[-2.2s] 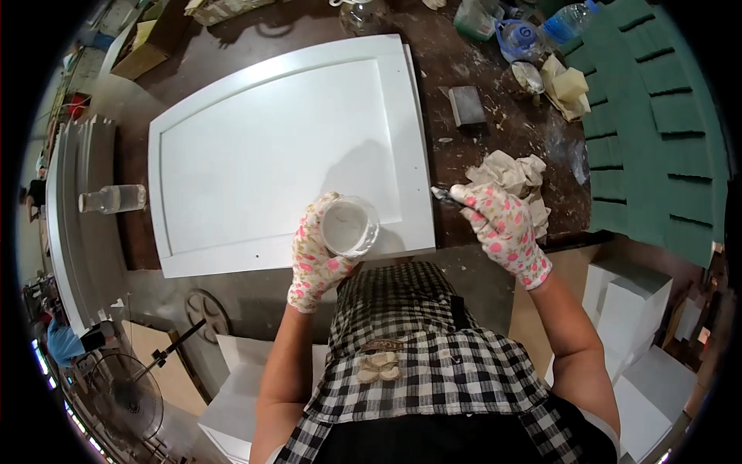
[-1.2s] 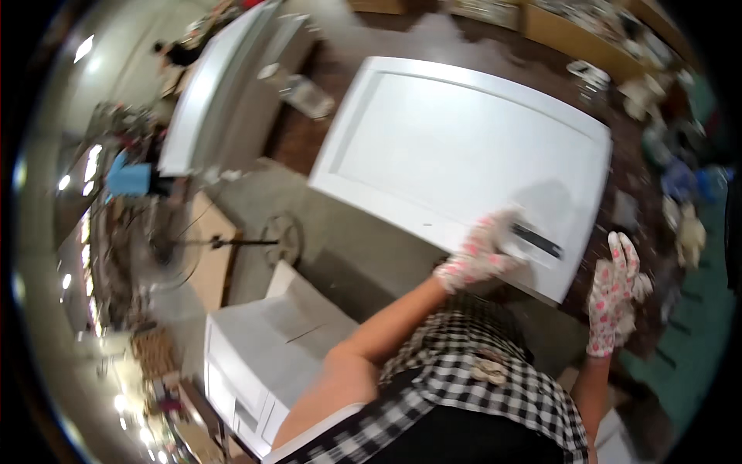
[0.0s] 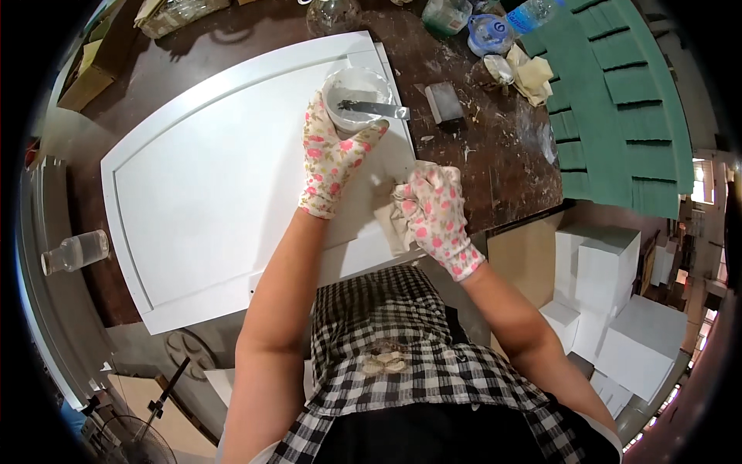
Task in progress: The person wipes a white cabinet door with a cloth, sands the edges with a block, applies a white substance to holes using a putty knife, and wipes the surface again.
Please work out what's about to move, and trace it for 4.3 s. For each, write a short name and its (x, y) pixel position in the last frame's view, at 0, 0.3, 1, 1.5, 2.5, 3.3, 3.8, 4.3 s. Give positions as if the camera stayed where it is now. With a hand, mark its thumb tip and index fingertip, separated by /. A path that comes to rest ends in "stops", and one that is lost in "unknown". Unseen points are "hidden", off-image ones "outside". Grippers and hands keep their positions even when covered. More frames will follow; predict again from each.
small plastic cup of white putty: (357, 97) (366, 95) (356, 100) (348, 101) (275, 91) (238, 216) (268, 203) (289, 215)
metal putty knife: (373, 109) (383, 105) (373, 105) (365, 106) hidden hidden (275, 193) (301, 215)
crumpled beige cloth: (397, 220) (400, 212) (396, 212) (402, 227) (427, 221) (434, 188) (381, 201) (375, 181)
left hand: (386, 125)/(346, 86) (391, 124)/(348, 83) (384, 124)/(341, 84) (373, 124)/(339, 87) (305, 102)/(271, 82) (265, 221)/(229, 201) (296, 203)/(257, 185) (318, 223)/(276, 198)
right hand: (401, 207)/(406, 188) (408, 199)/(407, 189) (409, 203)/(409, 187) (410, 221)/(411, 205) (430, 212)/(431, 205) (441, 176)/(439, 165) (370, 192)/(373, 171) (373, 178)/(374, 155)

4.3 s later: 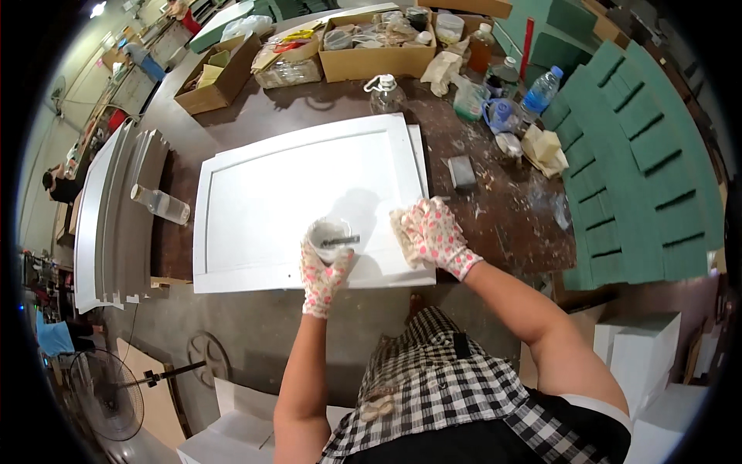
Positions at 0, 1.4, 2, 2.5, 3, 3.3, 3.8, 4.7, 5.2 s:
small plastic cup of white putty: (330, 238) (250, 271) (295, 279) (205, 271) (195, 283) (205, 282) (240, 286) (238, 265) (273, 253)
metal putty knife: (340, 241) (244, 268) (260, 283) (191, 265) (180, 279) (184, 280) (192, 276) (211, 262) (254, 244)
crumpled beige cloth: (406, 232) (338, 299) (340, 277) (323, 283) (258, 291) (226, 296) (210, 216) (423, 191) (470, 228)
left hand: (350, 249)/(325, 224) (250, 272)/(227, 254) (250, 288)/(255, 259) (198, 268)/(178, 261) (185, 278)/(176, 270) (188, 277)/(179, 264) (200, 274)/(188, 251) (216, 265)/(206, 242) (260, 249)/(248, 225)
right hand: (408, 233)/(412, 215) (339, 309)/(334, 297) (352, 283)/(351, 268) (334, 291)/(330, 278) (262, 301)/(255, 287) (207, 310)/(201, 300) (215, 219)/(211, 202) (453, 191)/(464, 185) (497, 202)/(509, 183)

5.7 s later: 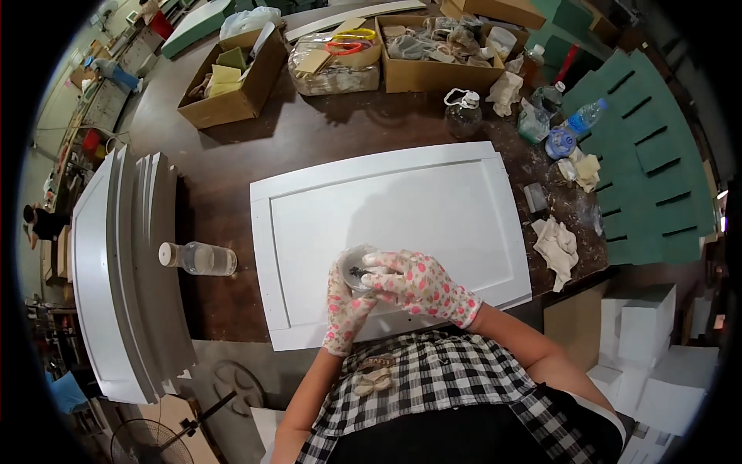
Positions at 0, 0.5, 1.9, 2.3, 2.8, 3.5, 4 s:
small plastic cup of white putty: (361, 268) (392, 252) (488, 123) (488, 123) hidden hidden hidden
metal putty knife: (362, 273) (413, 240) hidden hidden hidden hidden hidden
crumpled beige cloth: (555, 248) (555, 248) (555, 248) (555, 248) (555, 248) (555, 248) (565, 226)
round clear jar with white handle: (464, 116) (464, 116) (464, 116) (464, 116) (455, 106) (489, 114) (489, 114)
left hand: (385, 287)/(358, 253) (416, 268)/(391, 230) (372, 273)/(356, 247) (373, 274)/(363, 251) (371, 275)/(362, 251) (372, 274)/(364, 250) (365, 269)/(361, 248)
right hand: (381, 299)/(368, 277) (421, 245)/(421, 220) (545, 131)/(543, 125) (542, 132)/(546, 127) (466, 92)/(466, 79) (553, 183)/(558, 169) (571, 223)/(571, 206)

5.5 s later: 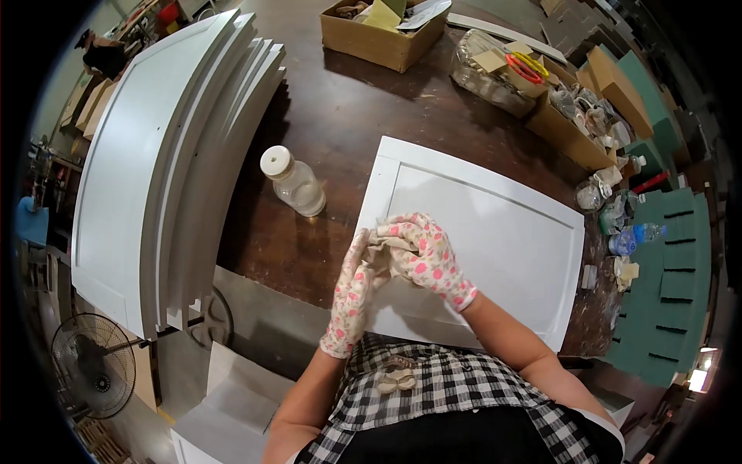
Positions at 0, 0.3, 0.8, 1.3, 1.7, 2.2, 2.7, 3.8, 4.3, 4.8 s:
crumpled beige cloth: (388, 255) (419, 237) (473, 207) (427, 216) (455, 182) (429, 174) (437, 178) (427, 167) (456, 179) (464, 186)
clear bottle with white cap: (294, 182) (294, 182) (332, 177) (372, 197) (386, 156) (338, 126) stops
left hand: (362, 265)/(365, 233) (347, 246)/(348, 229) (335, 202)/(312, 172) (320, 194)/(333, 167) (340, 168)/(347, 129) (360, 150)/(335, 128) (388, 208)/(363, 184) stops
right hand: (391, 252)/(382, 235) (414, 235)/(412, 215) (480, 189)/(473, 179) (444, 197)/(437, 186) (477, 153)/(467, 136) (436, 159)/(434, 138) (433, 174)/(431, 167) (423, 161)/(424, 156) (453, 178)/(454, 174) (460, 177)/(462, 175)

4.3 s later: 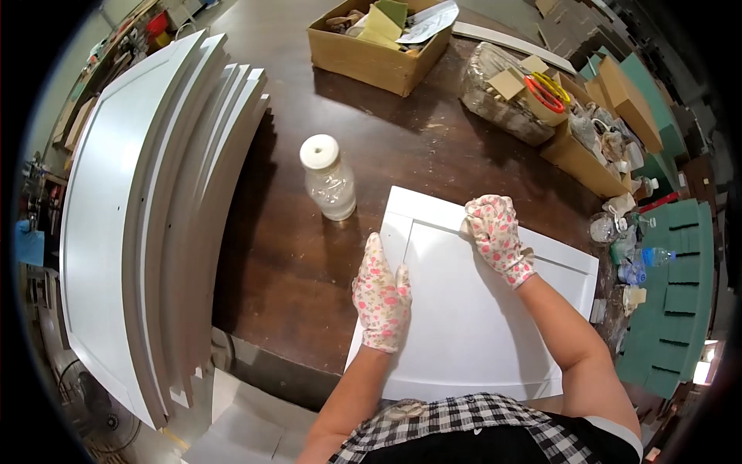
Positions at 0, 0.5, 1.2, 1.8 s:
crumpled beige cloth: (473, 227) (478, 228) (418, 208) (367, 343)
left hand: (400, 269)/(372, 237) (396, 263)/(367, 232) (465, 372)/(466, 354) (467, 377)/(460, 373)
right hand: (469, 222)/(470, 217) (476, 217)/(477, 214) (422, 206)/(418, 195) (374, 350)/(357, 342)

